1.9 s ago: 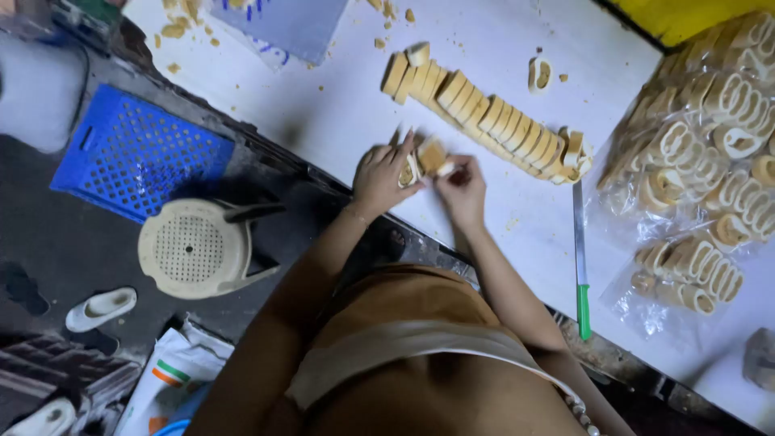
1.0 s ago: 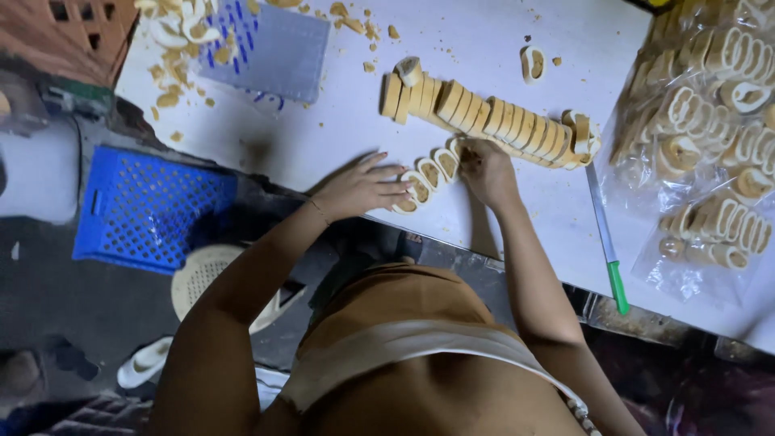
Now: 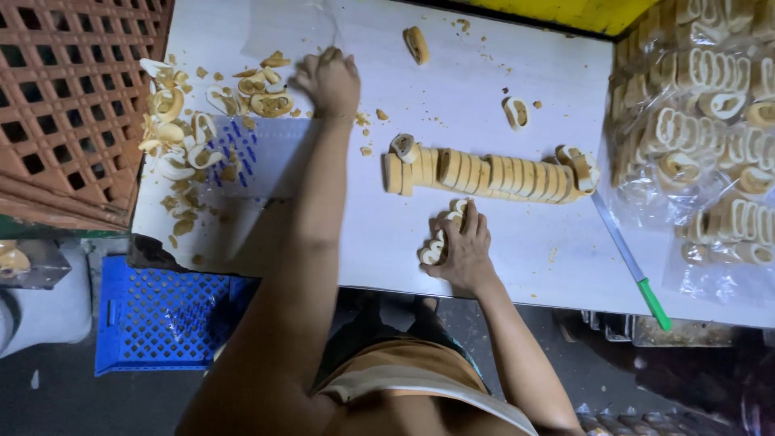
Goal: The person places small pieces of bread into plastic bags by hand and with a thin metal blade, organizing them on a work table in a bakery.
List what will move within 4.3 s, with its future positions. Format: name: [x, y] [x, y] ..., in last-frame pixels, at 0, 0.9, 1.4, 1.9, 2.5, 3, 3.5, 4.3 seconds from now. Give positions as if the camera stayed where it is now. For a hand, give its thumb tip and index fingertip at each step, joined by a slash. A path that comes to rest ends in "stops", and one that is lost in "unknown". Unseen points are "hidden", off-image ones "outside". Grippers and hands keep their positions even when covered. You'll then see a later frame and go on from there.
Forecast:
bunch of bread slices: [443, 234] [366, 251] [369, 227] [343, 183] [355, 188] [344, 213] [333, 199] outside
clear plastic bag: [320, 27] [337, 215] [349, 195] [334, 193] [351, 212] [347, 189] [336, 193] outside
single bread slice: [404, 148] [404, 148] [404, 148] [404, 148] [404, 148] [395, 162] [538, 168] outside
left hand: [348, 61]/[338, 57] [352, 242]/[348, 215] [351, 236]/[343, 231] [335, 233]/[331, 240] [346, 255]/[342, 258] [314, 186]/[331, 180] [321, 190]/[336, 167] [305, 161]/[309, 159]
right hand: [426, 271]/[440, 223] [388, 276]/[345, 228] [370, 271]/[371, 213] [327, 220]/[351, 190] [342, 220]/[344, 200] [390, 166]/[387, 164] [343, 206]/[341, 192] [759, 201]/[760, 202]

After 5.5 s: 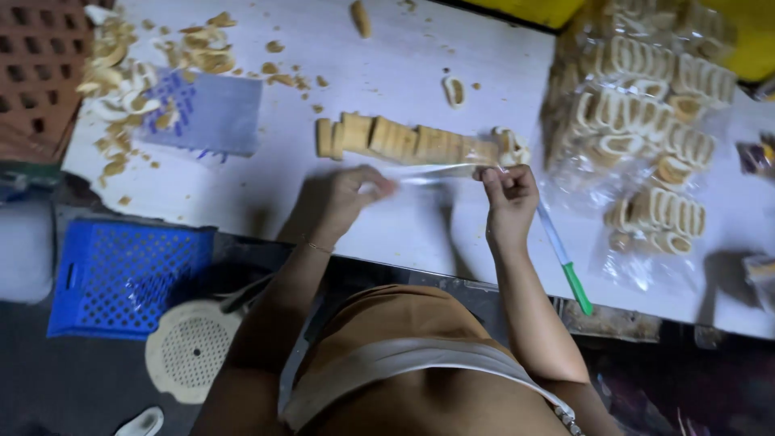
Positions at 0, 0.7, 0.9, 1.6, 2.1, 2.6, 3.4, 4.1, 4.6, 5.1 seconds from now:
bunch of bread slices: hidden [375, 140] [384, 137] [371, 211] [382, 200] [368, 203] [366, 216] [371, 209] [260, 224] [266, 161]
clear plastic bag: [438, 173] [277, 163] [262, 148] [253, 125] [253, 125] [253, 125] [253, 125] [262, 130] [273, 157] [270, 150]
left hand: [399, 207]/[396, 200] [257, 165]/[275, 154] [247, 174]/[259, 167] [377, 228]/[358, 187] [387, 223]/[365, 179] [374, 233]/[363, 191] [347, 234]/[363, 228] [234, 122]/[240, 115] [264, 200]/[280, 166] [260, 200]/[256, 207]
right hand: [477, 176]/[489, 175] [321, 202]/[325, 191] [402, 155]/[362, 127] [380, 219]/[391, 209] [397, 196]/[406, 180] [409, 143]/[414, 138] [382, 216]/[395, 180] [361, 244]/[381, 196] [283, 251]/[261, 204] [264, 206]/[265, 171]

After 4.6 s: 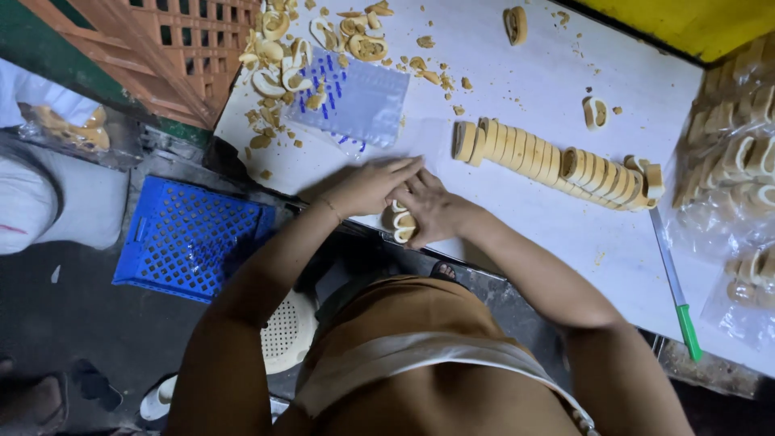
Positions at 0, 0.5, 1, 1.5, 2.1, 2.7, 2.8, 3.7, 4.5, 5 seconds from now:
bunch of bread slices: [402, 218] [412, 156] [397, 137] [407, 175] [400, 167] outside outside outside stops
clear plastic bag: [418, 151] [411, 144] [399, 172] [413, 162] [407, 161] outside outside outside stops
clear plastic bag: hidden hidden hidden hidden hidden [322, 91] [338, 130] [584, 228] [426, 164] [357, 127]
single bread slice: [477, 147] [477, 147] [477, 147] [482, 139] [645, 173] outside outside outside hidden hidden
left hand: [396, 193]/[421, 161] [386, 192]/[380, 197] [391, 210]/[386, 217] [387, 147]/[409, 135] [378, 130]/[390, 131] [320, 88]/[319, 118] [341, 122]/[357, 145] [559, 231]/[559, 222] [400, 176]/[417, 157] [454, 190]/[463, 194]
right hand: [412, 247]/[392, 197] [391, 198]/[398, 163] [391, 164]/[401, 144] [481, 145]/[495, 142] [429, 191]/[432, 171] outside outside [607, 239]/[604, 226] [470, 193]/[461, 168] [490, 184]/[511, 127]

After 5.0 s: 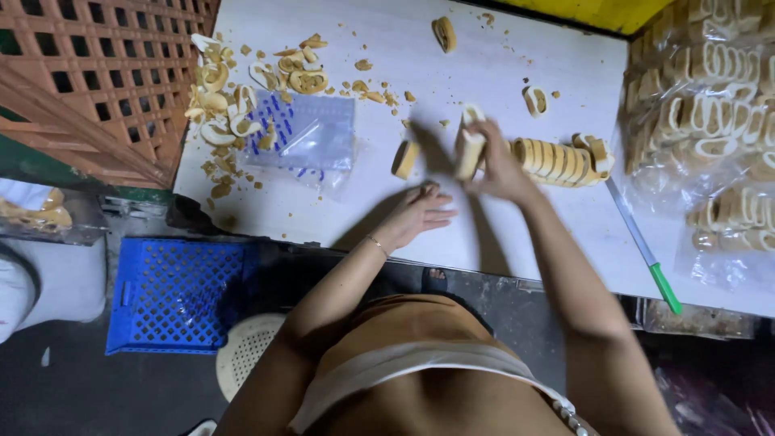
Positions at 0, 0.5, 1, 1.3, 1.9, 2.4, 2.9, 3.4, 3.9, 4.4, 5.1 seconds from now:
bunch of bread slices: [470, 145] [472, 197] [469, 204] [475, 200] [472, 207] [460, 206] [453, 207] [427, 217] [374, 227] [354, 234] [370, 212]
clear plastic bag: [317, 151] [317, 151] [317, 151] [317, 151] [317, 151] [317, 151] [318, 146] [319, 133] [324, 165] [324, 171] [367, 158]
left hand: [429, 193]/[439, 196] [476, 242]/[467, 174] [477, 228]/[450, 180] [476, 225]/[448, 183] [476, 230]/[456, 189] [438, 239]/[452, 229] [341, 175]/[341, 165] [337, 150]/[339, 140] [339, 200]/[352, 176] [329, 215]/[341, 181] [353, 195]/[349, 155]
right hand: [462, 182]/[470, 125] [470, 215]/[486, 196] [476, 199]/[484, 190] [486, 195]/[494, 182] [488, 200]/[491, 191] [447, 242]/[456, 188] [448, 247]/[453, 194] [429, 257]/[423, 202] [403, 265]/[360, 227] [384, 259]/[339, 226] [389, 244]/[363, 201]

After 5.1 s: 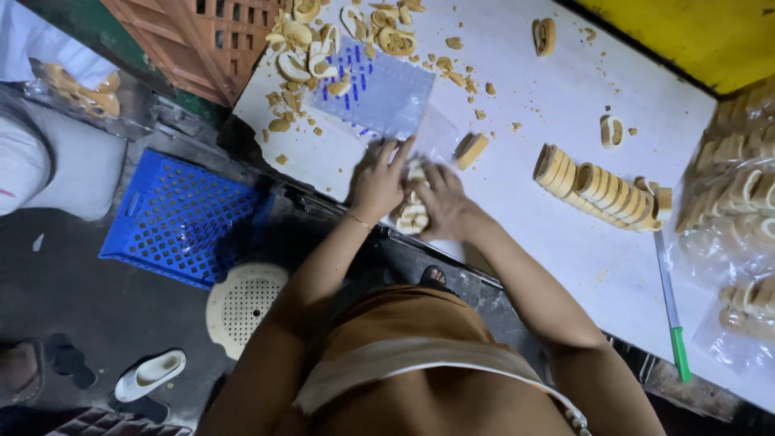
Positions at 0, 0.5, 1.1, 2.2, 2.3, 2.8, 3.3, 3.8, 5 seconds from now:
green-handled knife: [671, 309] [671, 309] [671, 309] [671, 309] [671, 309] [671, 309] [671, 309] [667, 293] [675, 264]
bunch of bread slices: [413, 200] [421, 173] [430, 134] [415, 175] [414, 171] [431, 186] outside [715, 294] [715, 294]
clear plastic bag: [426, 145] [429, 146] [422, 146] [422, 158] [418, 160] [439, 179] outside [709, 311] [709, 311]
single bread slice: [471, 150] [471, 150] [471, 150] [478, 121] [437, 137] [552, 217] [638, 277] [706, 324] [706, 324]
clear plastic bag: hidden hidden hidden hidden hidden hidden [374, 130] hidden [612, 277]
left hand: [399, 179]/[410, 137] [396, 167]/[390, 162] [406, 201]/[400, 204] [402, 152]/[420, 140] [405, 154]/[423, 139] [416, 143]/[421, 145] [382, 124]/[383, 126] [629, 290]/[603, 284] [593, 258]/[605, 260]
right hand: [422, 237]/[408, 187] [407, 221]/[412, 181] [400, 152]/[421, 139] [472, 128]/[491, 111] [443, 156]/[453, 131] [464, 199]/[469, 194] [761, 346]/[774, 340] [707, 350]/[716, 342] [636, 278]/[654, 270]

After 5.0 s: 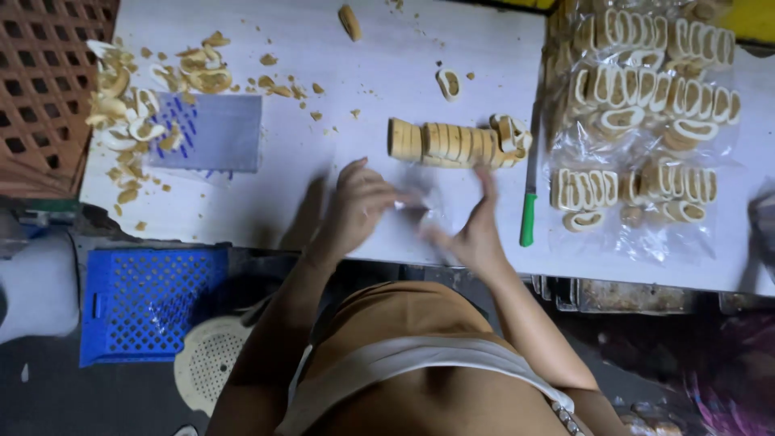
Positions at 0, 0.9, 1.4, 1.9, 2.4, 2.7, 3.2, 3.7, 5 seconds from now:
clear plastic bag: [414, 203] [284, 128] [280, 123] [280, 123] [280, 123] [280, 123] [280, 123] [275, 141] [290, 126]
bunch of bread slices: [458, 143] [445, 138] [408, 184] [415, 192] [424, 191] [412, 200] [417, 185] [301, 213] [372, 186]
left hand: [385, 192]/[390, 190] [304, 173]/[299, 170] [383, 200]/[386, 192] [416, 225]/[392, 171] [425, 220]/[398, 171] [364, 221]/[370, 215] [388, 215]/[402, 211] [289, 196]/[302, 164] [353, 208]/[340, 195]
right hand: [442, 197]/[459, 184] [439, 145]/[397, 114] [398, 216]/[420, 162] [414, 204]/[433, 176] [431, 194]/[442, 183] [468, 184]/[481, 176] [386, 229]/[413, 183] [317, 245]/[288, 198] [369, 196]/[390, 161]

